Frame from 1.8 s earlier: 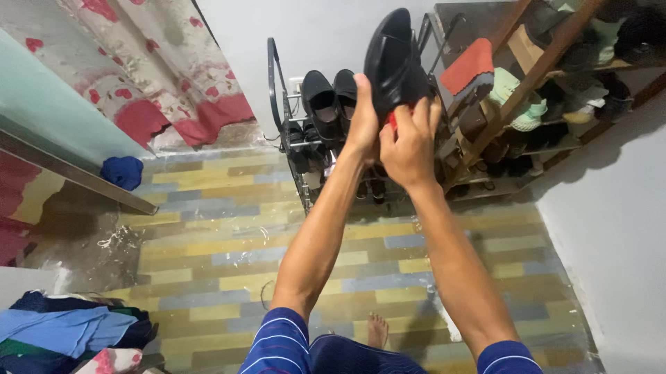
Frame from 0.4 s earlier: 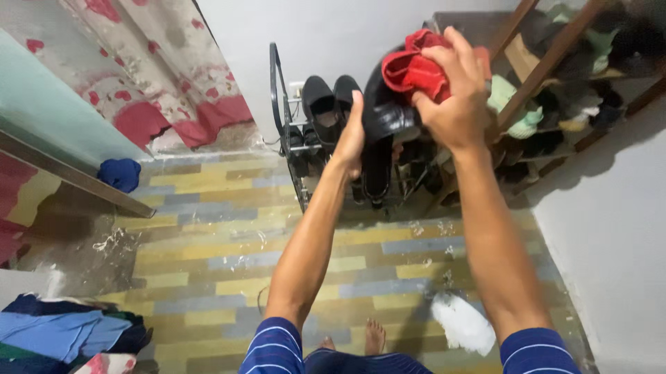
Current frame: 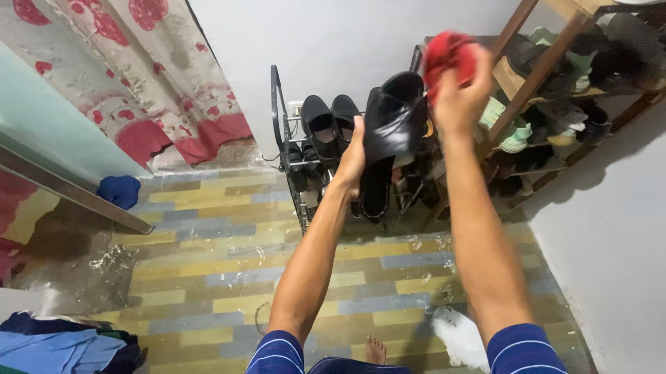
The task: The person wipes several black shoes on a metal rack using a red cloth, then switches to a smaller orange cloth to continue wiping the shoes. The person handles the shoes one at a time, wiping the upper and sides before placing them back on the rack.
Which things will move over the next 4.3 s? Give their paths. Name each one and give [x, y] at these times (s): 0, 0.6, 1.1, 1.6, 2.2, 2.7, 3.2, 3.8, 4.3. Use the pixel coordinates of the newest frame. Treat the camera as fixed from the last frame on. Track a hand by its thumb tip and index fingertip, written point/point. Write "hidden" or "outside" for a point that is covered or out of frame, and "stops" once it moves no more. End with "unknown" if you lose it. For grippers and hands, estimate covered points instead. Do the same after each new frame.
red cloth: [447, 60] [391, 181] [382, 195] [378, 246] [375, 266] [372, 264] stops
black heeled sandal: [389, 135] [338, 119] [353, 154] [356, 205] [344, 241] [341, 256] [340, 255] [338, 259] [339, 248]
left hand: [356, 120]/[397, 137] [308, 117]/[342, 107] [326, 150]/[341, 154] [367, 235]/[363, 233] [350, 264]/[348, 258] [345, 275]/[344, 271] [343, 274]/[344, 273] [340, 272]/[341, 273] [339, 260]/[338, 255]
right hand: [448, 66]/[458, 40] [397, 191]/[395, 169] [365, 206]/[379, 181] [368, 244]/[376, 230] [375, 257]/[379, 255] [372, 257]/[376, 254] stops

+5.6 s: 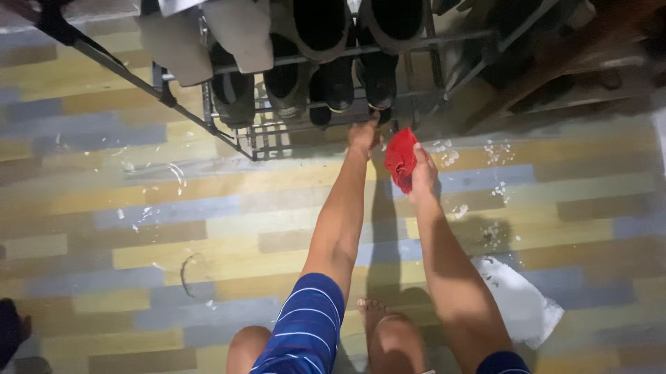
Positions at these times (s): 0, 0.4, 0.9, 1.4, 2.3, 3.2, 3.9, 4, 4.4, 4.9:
red cloth: [401, 159] [403, 154] [413, 178] [494, 138] hidden hidden hidden hidden hidden hidden
black heeled sandal: [384, 114] [386, 109] [384, 157] [427, 127] hidden hidden hidden hidden hidden hidden
left hand: [377, 113]/[374, 117] [378, 115]/[375, 116] [372, 186]/[378, 185] [392, 212]/[407, 169] unknown
right hand: [420, 144]/[411, 142] [422, 142]/[413, 140] [436, 161]/[426, 158] [483, 134]/[493, 106] unknown

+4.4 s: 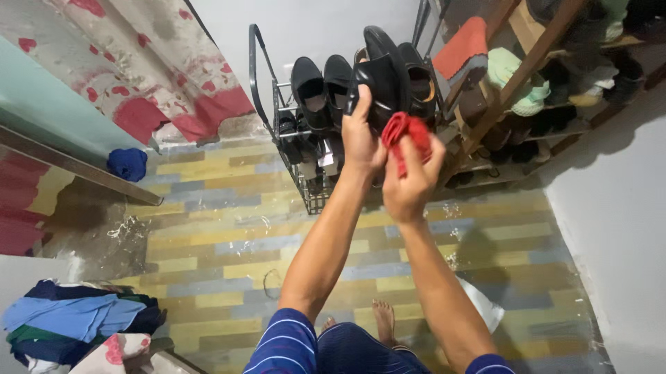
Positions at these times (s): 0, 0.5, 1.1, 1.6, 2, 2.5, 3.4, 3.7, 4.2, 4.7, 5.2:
red cloth: [406, 137] [387, 182] [412, 153] [436, 145] [518, 91] [456, 141] [469, 105] [466, 116] [504, 108] [406, 159] [382, 218]
black heeled sandal: [381, 79] [357, 87] [389, 117] [422, 99] [420, 158] [419, 120] [420, 155] [416, 134] [402, 139] [378, 123] [383, 152]
left hand: [364, 88]/[377, 80] [321, 73]/[346, 53] [384, 113]/[380, 95] [396, 130]/[403, 130] [395, 176]/[412, 165] [388, 143]/[407, 131] [385, 196]/[394, 160] [394, 182]/[393, 144] [399, 186]/[387, 154] [382, 159]/[372, 136] [373, 181]/[372, 163]
right hand: [393, 150]/[403, 132] [398, 168]/[404, 159] [423, 155]/[421, 136] [421, 158]/[440, 144] [507, 96]/[530, 75] [441, 148]/[457, 134] [472, 122]/[472, 104] [456, 138]/[461, 124] [510, 101]/[535, 81] [402, 161]/[408, 147] [365, 229]/[378, 187]

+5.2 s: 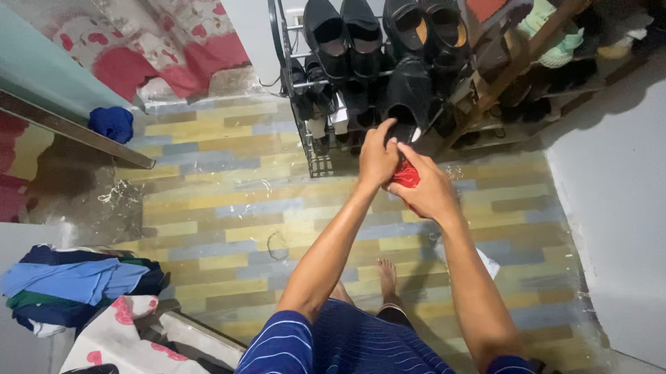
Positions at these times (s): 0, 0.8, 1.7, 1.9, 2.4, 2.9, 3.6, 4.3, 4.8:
red cloth: [406, 177] [472, 133] [509, 142] [511, 150] [504, 175] [452, 196] [405, 239] [389, 233] [377, 215]
black heeled sandal: [407, 106] [450, 85] [490, 81] [494, 89] [482, 117] [439, 146] [389, 181] [381, 189] [372, 176]
left hand: [393, 138]/[392, 119] [415, 82]/[408, 68] [362, 75]/[348, 43] [422, 72]/[417, 35] [439, 69]/[439, 39] [425, 142]/[414, 149] [392, 208]/[393, 202] [383, 212]/[383, 210] [373, 197]/[375, 195]
right hand: [388, 189]/[401, 144] [450, 132]/[464, 116] [490, 137]/[505, 124] [493, 145]/[509, 132] [481, 172]/[496, 159] [430, 192]/[446, 182] [400, 216]/[403, 214] [385, 211]/[382, 213] [377, 198]/[377, 198]

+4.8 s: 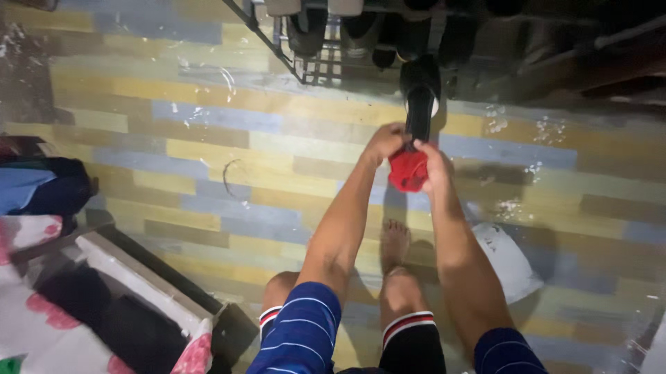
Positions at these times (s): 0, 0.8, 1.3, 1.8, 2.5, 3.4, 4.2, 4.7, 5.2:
red cloth: [408, 169] [389, 109] [365, 91] [368, 111] [433, 118] outside outside outside outside
black heeled sandal: [384, 53] [344, 63] [331, 56] stops
black heeled sandal: [419, 100] [399, 68] [368, 61] [360, 65] stops
black Mary Jane shoe: outside outside outside outside outside outside [226, 60] [247, 101] [358, 157]
black Mary Jane shoe: outside outside outside outside outside outside [329, 45] [342, 93] [434, 170]
left hand: [410, 137]/[414, 132] [346, 67]/[346, 62] [327, 57]/[324, 50] [317, 82]/[308, 82] [359, 39]/[335, 15] outside [352, 206]/[310, 182] [338, 234]/[301, 220] [394, 276]/[367, 260]
right hand: [417, 141]/[416, 140] [399, 78]/[398, 81] [374, 57]/[371, 58] [374, 80]/[377, 80] [443, 84]/[447, 77] outside outside outside outside

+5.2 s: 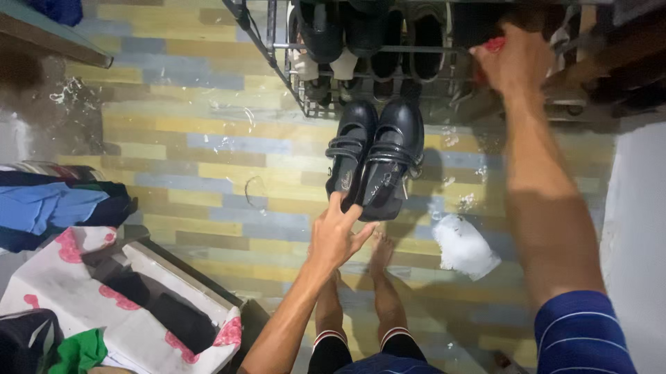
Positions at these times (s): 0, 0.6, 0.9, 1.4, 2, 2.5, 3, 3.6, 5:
red cloth: [487, 54] [447, 52] [453, 113] [417, 205] [411, 193] [411, 153] [416, 124] [419, 127] [490, 114]
black Mary Jane shoe: [350, 152] [347, 152] [359, 150] [390, 158] [387, 141] [383, 116] [395, 103] [395, 98] hidden
black Mary Jane shoe: [391, 158] [388, 157] [400, 158] [422, 161] [414, 152] [413, 120] [419, 105] [419, 99] hidden
left hand: [375, 224]/[358, 214] [368, 222]/[357, 210] [380, 213]/[372, 201] [407, 206]/[411, 183] [388, 185]/[390, 158] [393, 153]/[389, 124] [409, 118]/[410, 95] [398, 131]/[404, 107] [450, 99]/[441, 81]
right hand: [474, 53]/[502, 29] [431, 46]/[457, 18] [440, 112]/[461, 86] [411, 210]/[411, 181] [405, 186]/[412, 172] [412, 143]/[415, 131] [418, 116]/[423, 107] [417, 113]/[438, 105] [565, 110]/[562, 94]

